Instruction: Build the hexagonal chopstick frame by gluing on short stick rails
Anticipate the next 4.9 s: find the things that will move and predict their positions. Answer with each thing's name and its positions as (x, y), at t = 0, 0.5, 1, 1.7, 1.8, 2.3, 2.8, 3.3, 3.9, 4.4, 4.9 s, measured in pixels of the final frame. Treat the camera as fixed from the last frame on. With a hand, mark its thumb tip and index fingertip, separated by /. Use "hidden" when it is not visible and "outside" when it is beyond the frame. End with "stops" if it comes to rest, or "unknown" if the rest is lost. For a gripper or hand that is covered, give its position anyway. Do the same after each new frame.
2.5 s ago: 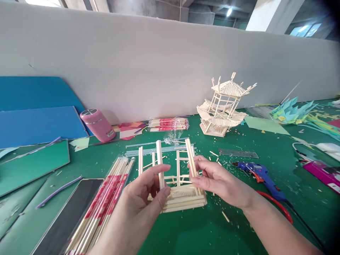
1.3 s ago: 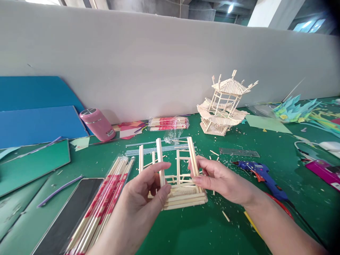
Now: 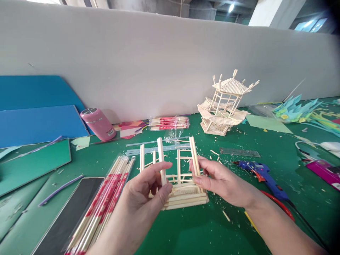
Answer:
hexagonal chopstick frame: (176, 187) (176, 187) (176, 186) (176, 187) (176, 187) (176, 187) (175, 188) (163, 185) (155, 194) (156, 195) (163, 201)
short wooden stick: (182, 184) (181, 185) (181, 186) (179, 186) (179, 186) (179, 186) (178, 187) (165, 186) (164, 198) (167, 201) (169, 212)
left hand: (172, 180)/(170, 166) (168, 180)/(168, 165) (166, 178)/(170, 164) (166, 178)/(170, 164) (166, 179)/(170, 165) (168, 178)/(170, 164) (167, 179)/(171, 164) (150, 179)/(152, 166) (150, 189)/(150, 172) (152, 192)/(151, 176) (155, 204)/(154, 187)
right hand: (194, 178)/(194, 180) (196, 171)/(195, 179) (200, 175)/(194, 172) (190, 181)/(194, 193) (190, 181)/(195, 194) (190, 182)/(199, 196) (190, 184)/(197, 197) (217, 178)/(214, 173) (201, 199)/(191, 185) (207, 201)/(200, 185) (211, 188)/(202, 181)

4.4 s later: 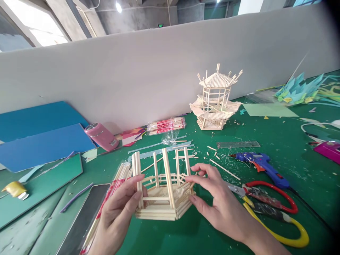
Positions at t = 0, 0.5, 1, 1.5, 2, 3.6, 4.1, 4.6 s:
hexagonal chopstick frame: (163, 196) (166, 201) (172, 202) (172, 188) (170, 188) (176, 196) stops
short wooden stick: (156, 199) (157, 208) (161, 214) (163, 193) (154, 195) (225, 199) (230, 222) (236, 250)
left hand: (141, 192)/(142, 178) (143, 202)/(144, 188) (145, 211)/(150, 194) (147, 187)/(153, 171) (146, 187)/(154, 170) (158, 239)/(171, 227) unknown
right hand: (195, 196)/(187, 182) (200, 184)/(194, 178) (202, 185)/(196, 179) (182, 193)/(168, 186) (161, 190)/(156, 197) (225, 198)/(222, 190) unknown

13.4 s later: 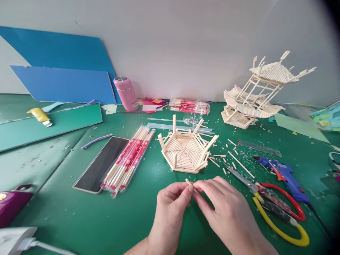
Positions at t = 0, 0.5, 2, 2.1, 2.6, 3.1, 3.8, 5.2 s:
hexagonal chopstick frame: (185, 152) (186, 151) (188, 150) (188, 150) (189, 153) (188, 153) (190, 154) (198, 148)
short wooden stick: (190, 184) (192, 187) (202, 136) (201, 136) (199, 138) (195, 152) (197, 155) (198, 150)
left hand: (196, 185)/(198, 190) (175, 172)/(178, 168) (190, 159)/(186, 156) (192, 162)/(187, 156) (192, 169)/(187, 164) (187, 168)/(182, 163) (189, 172)/(186, 166) (192, 161)/(187, 161)
right hand: (198, 191)/(194, 190) (199, 191)/(195, 195) (203, 141)/(202, 144) (202, 140)/(202, 143) (202, 142)/(200, 145) (204, 151)/(203, 161) (210, 154)/(220, 164) (210, 147)/(207, 156)

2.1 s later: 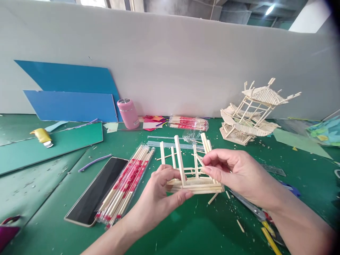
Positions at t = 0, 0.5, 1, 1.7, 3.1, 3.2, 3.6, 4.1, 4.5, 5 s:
hexagonal chopstick frame: (189, 180) (190, 184) (189, 184) (191, 186) (199, 180) (199, 180) (199, 181) (200, 180) (199, 181) (209, 178)
short wooden stick: (202, 162) (200, 165) (197, 180) (199, 184) (200, 178) (200, 178) (200, 179) (202, 180) (200, 180) (214, 182)
left hand: (194, 192)/(189, 183) (194, 200)/(188, 193) (189, 199)/(184, 191) (191, 204)/(188, 195) (194, 191)/(189, 189) (194, 192)/(189, 189) (193, 193)/(188, 190) (192, 193)/(187, 189) (187, 193)/(187, 190) (202, 192)/(212, 187)
right hand: (203, 168)/(203, 170) (203, 171)/(201, 173) (206, 180)/(206, 191) (212, 183)/(223, 196) (211, 176)/(209, 185) (212, 176)/(209, 185) (213, 177)/(210, 188) (239, 190)/(238, 191) (221, 201)/(224, 199) (224, 204)/(224, 200)

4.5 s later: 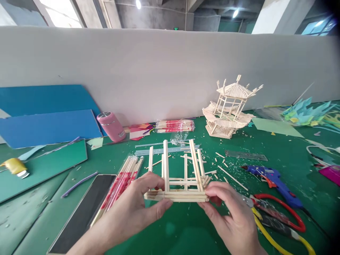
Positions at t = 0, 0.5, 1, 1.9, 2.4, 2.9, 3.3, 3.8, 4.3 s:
hexagonal chopstick frame: (176, 186) (181, 182) (185, 184) (188, 186) stops
short wooden stick: (183, 183) (191, 183) (194, 188) hidden hidden hidden hidden hidden hidden
left hand: (170, 199)/(171, 196) (181, 196)/(189, 189) (187, 189)/(189, 201) (190, 191)/(190, 204) (189, 191)/(190, 204) (187, 191)/(187, 206) (189, 190)/(190, 204) (188, 192)/(187, 208) (188, 191)/(187, 207)
right hand: (204, 199)/(204, 197) (207, 201)/(204, 198) (206, 208)/(204, 203) (210, 207)/(193, 173) (210, 206)/(195, 173) stops

